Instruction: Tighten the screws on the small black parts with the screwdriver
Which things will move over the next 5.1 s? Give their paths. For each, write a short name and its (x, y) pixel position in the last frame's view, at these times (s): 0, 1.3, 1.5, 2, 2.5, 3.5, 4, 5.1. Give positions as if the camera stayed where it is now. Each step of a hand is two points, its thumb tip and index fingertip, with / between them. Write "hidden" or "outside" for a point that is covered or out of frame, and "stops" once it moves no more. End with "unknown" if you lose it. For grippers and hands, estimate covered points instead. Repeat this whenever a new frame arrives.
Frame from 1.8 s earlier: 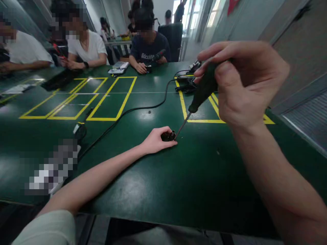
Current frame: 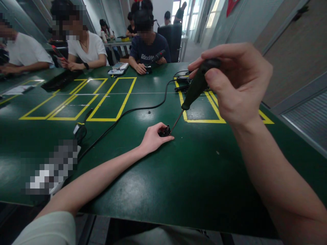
right hand: (205, 76)/(204, 52) (206, 73)/(206, 55) (216, 74)/(209, 54) (208, 69)/(207, 50) (206, 73)/(204, 54) (206, 72)/(204, 54) (208, 70)/(209, 63) (210, 72)/(211, 59)

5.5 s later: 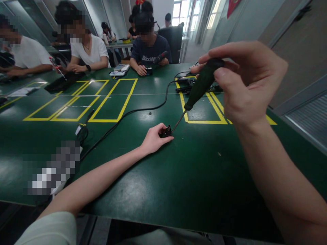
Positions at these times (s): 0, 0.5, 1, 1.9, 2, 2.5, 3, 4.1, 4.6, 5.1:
right hand: (212, 74)/(208, 56) (203, 75)/(203, 57) (196, 88)/(203, 62) (203, 79)/(204, 55) (203, 78)/(203, 57) (203, 76)/(208, 50) (200, 75)/(203, 56) (203, 72)/(203, 57) stops

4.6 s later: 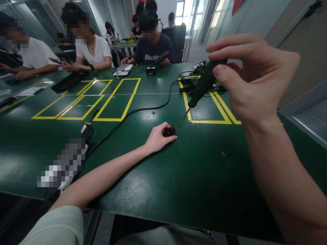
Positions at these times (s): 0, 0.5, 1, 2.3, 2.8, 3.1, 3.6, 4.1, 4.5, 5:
green-handled screwdriver: (197, 95) (196, 95) (196, 95) (195, 96) (196, 95) (196, 96) (197, 96) (197, 97) (196, 96) (211, 100)
right hand: (210, 69)/(210, 55) (211, 69)/(209, 55) (212, 70)/(211, 53) (206, 74)/(212, 53) (210, 74)/(210, 52) (209, 69)/(211, 53) (213, 69)/(209, 55) (213, 68)/(207, 56) (198, 82)/(198, 51) (201, 82)/(203, 59)

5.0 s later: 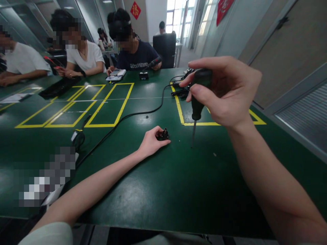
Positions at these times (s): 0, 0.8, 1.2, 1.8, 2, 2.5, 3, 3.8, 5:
green-handled screwdriver: (197, 106) (184, 103) stops
left hand: (170, 142)/(164, 136) (174, 145)/(169, 136) stops
right hand: (188, 89)/(187, 69) (186, 89)/(189, 62) (181, 91)/(184, 70) (177, 92)/(179, 73) (178, 92)/(178, 73) (184, 90)/(182, 74) (184, 91)/(184, 71) (186, 91)/(185, 77) (192, 90)/(188, 69)

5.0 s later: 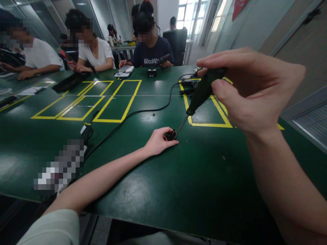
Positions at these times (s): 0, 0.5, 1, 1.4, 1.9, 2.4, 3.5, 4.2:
right hand: (207, 86)/(207, 63) (207, 83)/(205, 66) (205, 83)/(214, 67) (217, 79)/(218, 68) (208, 81)/(209, 65) (207, 84)/(209, 72) (213, 79)/(207, 60) (216, 80)/(210, 66)

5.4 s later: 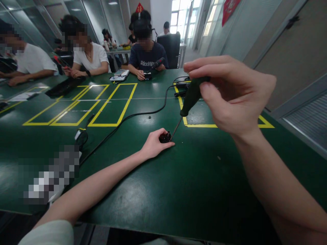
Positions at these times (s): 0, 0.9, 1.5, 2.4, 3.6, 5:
right hand: (201, 87)/(189, 80) (188, 93)/(191, 80) (191, 94)/(195, 77) (196, 88)/(192, 74) (200, 87)/(198, 69) (194, 93)/(196, 72)

